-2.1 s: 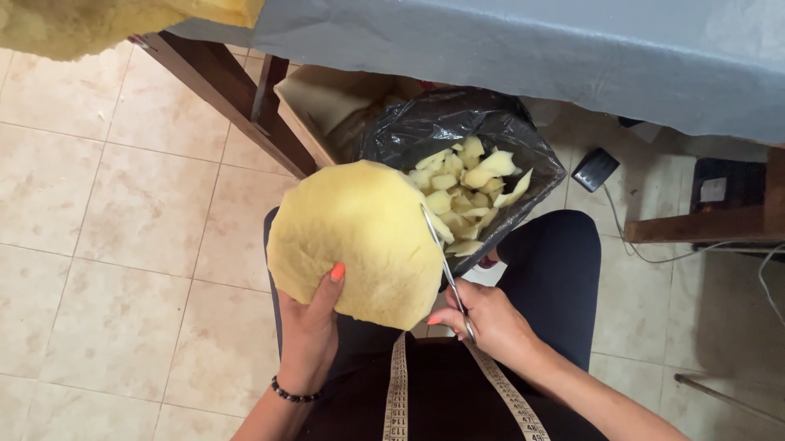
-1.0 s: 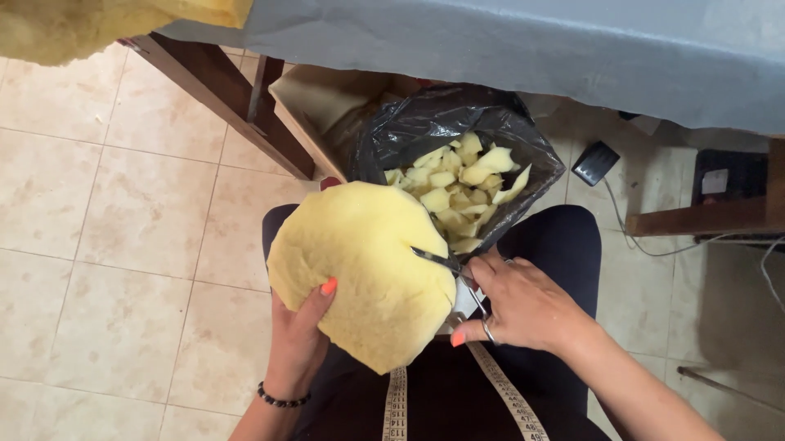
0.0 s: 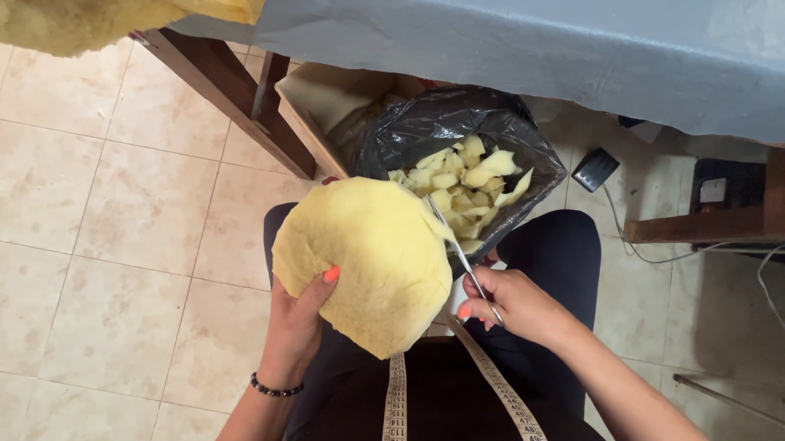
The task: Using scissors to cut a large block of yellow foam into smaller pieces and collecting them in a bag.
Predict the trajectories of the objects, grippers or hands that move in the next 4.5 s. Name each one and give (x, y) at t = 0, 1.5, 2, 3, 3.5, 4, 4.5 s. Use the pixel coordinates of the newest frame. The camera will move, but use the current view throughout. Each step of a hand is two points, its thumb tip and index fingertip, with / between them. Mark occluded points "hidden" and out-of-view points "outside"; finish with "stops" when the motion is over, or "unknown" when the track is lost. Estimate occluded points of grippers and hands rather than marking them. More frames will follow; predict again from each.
round yellow foam piece: (362, 263) (366, 245) (355, 245) (387, 267) (380, 274) (374, 262) (373, 269)
metal scissors: (462, 258) (458, 268) (453, 245) (478, 238) (484, 288) (476, 256) (470, 259)
left hand: (334, 269)/(322, 228) (352, 277)/(304, 237) (345, 272)/(310, 229) (359, 281)/(326, 215) (360, 275)/(337, 233) (361, 255)/(334, 228) (362, 270)/(332, 241)
right hand: (456, 312)/(483, 303) (433, 319)/(460, 283) (437, 290)/(460, 293) (442, 280)/(448, 248) (477, 351)/(483, 303) (469, 308)/(488, 301) (459, 316)/(489, 284)

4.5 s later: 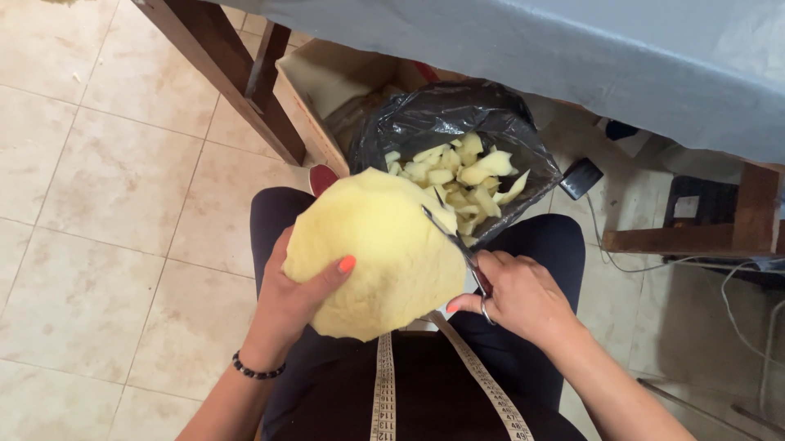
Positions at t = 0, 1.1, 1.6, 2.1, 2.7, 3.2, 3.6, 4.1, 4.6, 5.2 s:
round yellow foam piece: (374, 255) (379, 253) (378, 247) (385, 275) (382, 262) (399, 262) (386, 264) (389, 266) (377, 261) (387, 266)
metal scissors: (465, 254) (472, 278) (466, 259) (472, 277) (480, 256) (472, 255) (492, 254) (473, 252) stops
left hand: (364, 255)/(332, 223) (368, 246)/(336, 219) (357, 239)/(328, 219) (369, 281)/(345, 229) (369, 258)/(348, 218) (382, 265)/(372, 209) (373, 264)/(367, 201) (381, 257)/(388, 194) (376, 222)/(383, 189) (401, 233)/(408, 196)
right hand: (451, 309)/(482, 280) (462, 335)/(475, 299) (450, 314)/(471, 310) (467, 340)/(481, 300) (478, 312)/(491, 291) (461, 308)/(491, 288) (484, 306)/(500, 284) (464, 307)/(488, 285) (469, 304)/(488, 298) (459, 304)/(489, 278)

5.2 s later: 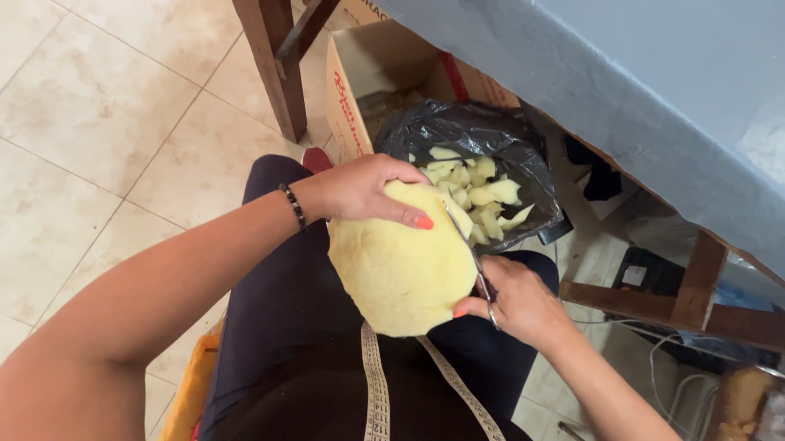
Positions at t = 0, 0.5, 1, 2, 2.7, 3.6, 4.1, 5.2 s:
round yellow foam piece: (402, 257) (398, 254) (406, 253) (416, 241) (410, 264) (415, 257) (412, 254) (396, 237)
metal scissors: (476, 261) (475, 257) (478, 265) (518, 232) (473, 300) (464, 279) (458, 272) (454, 257)
left hand: (430, 227)/(436, 195) (435, 228)/(436, 202) (437, 245)/(463, 151) (482, 255)/(529, 131) (410, 268)/(395, 207) (419, 256)/(402, 217) (434, 244)/(400, 221) (409, 238)/(385, 207)
right hand: (453, 311)/(484, 293) (459, 304)/(475, 305) (455, 312)/(482, 286) (469, 267)/(478, 255) (459, 347)/(462, 304) (455, 330)/(437, 280) (430, 312)/(445, 320) (432, 297)/(444, 302)

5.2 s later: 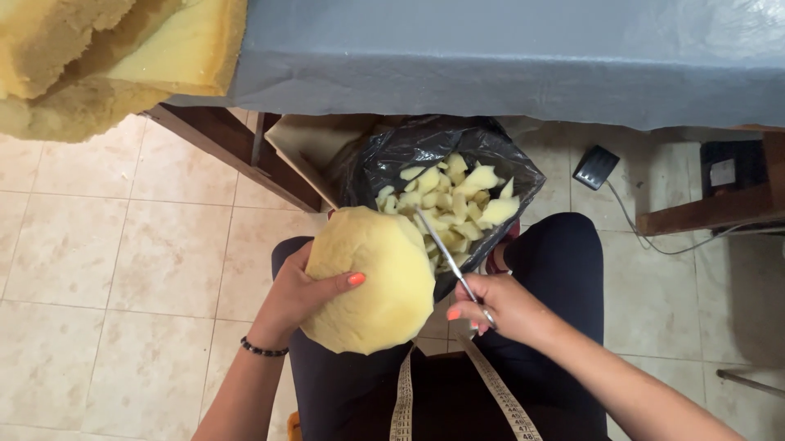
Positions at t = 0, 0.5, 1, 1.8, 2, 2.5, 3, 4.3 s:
round yellow foam piece: (368, 281) (387, 291) (382, 281) (383, 282) (377, 279) (382, 284) (370, 279) (374, 271)
metal scissors: (453, 266) (450, 291) (448, 278) (448, 286) (446, 270) (449, 268) (464, 255) (450, 267)
left hand: (375, 278)/(352, 258) (389, 296)/(369, 274) (382, 278)/(366, 258) (371, 280)/(365, 246) (378, 260)/(356, 251) (398, 277)/(358, 253) (376, 260)/(347, 244) (377, 257)/(337, 239)
right hand: (446, 312)/(463, 311) (438, 343)/(449, 308) (436, 326)/(453, 325) (435, 338)/(467, 324) (438, 319)/(456, 316) (433, 321)/(459, 278) (458, 309)/(479, 297) (431, 316)/(465, 279)

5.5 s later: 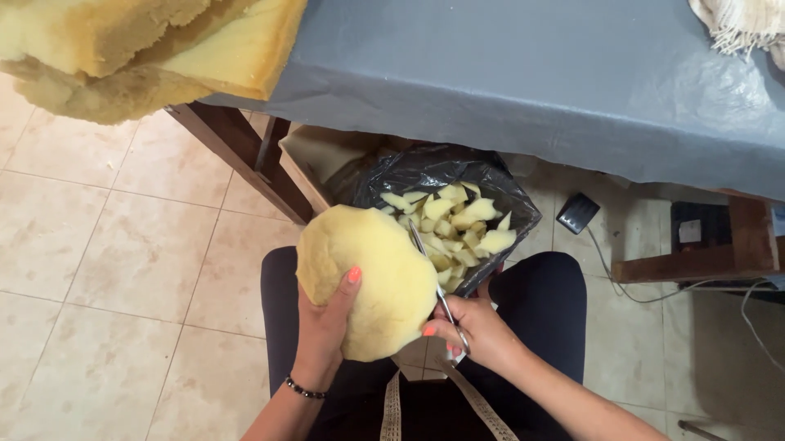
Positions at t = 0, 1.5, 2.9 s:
round yellow foam piece: (365, 281) (324, 266) (342, 251)
metal scissors: (438, 292) (429, 301) (453, 286)
left hand: (355, 272)/(338, 238) (304, 259)/(301, 228) (334, 277)/(306, 222)
right hand: (424, 329)/(448, 332) (422, 344)/(412, 277) (419, 315)/(421, 297)

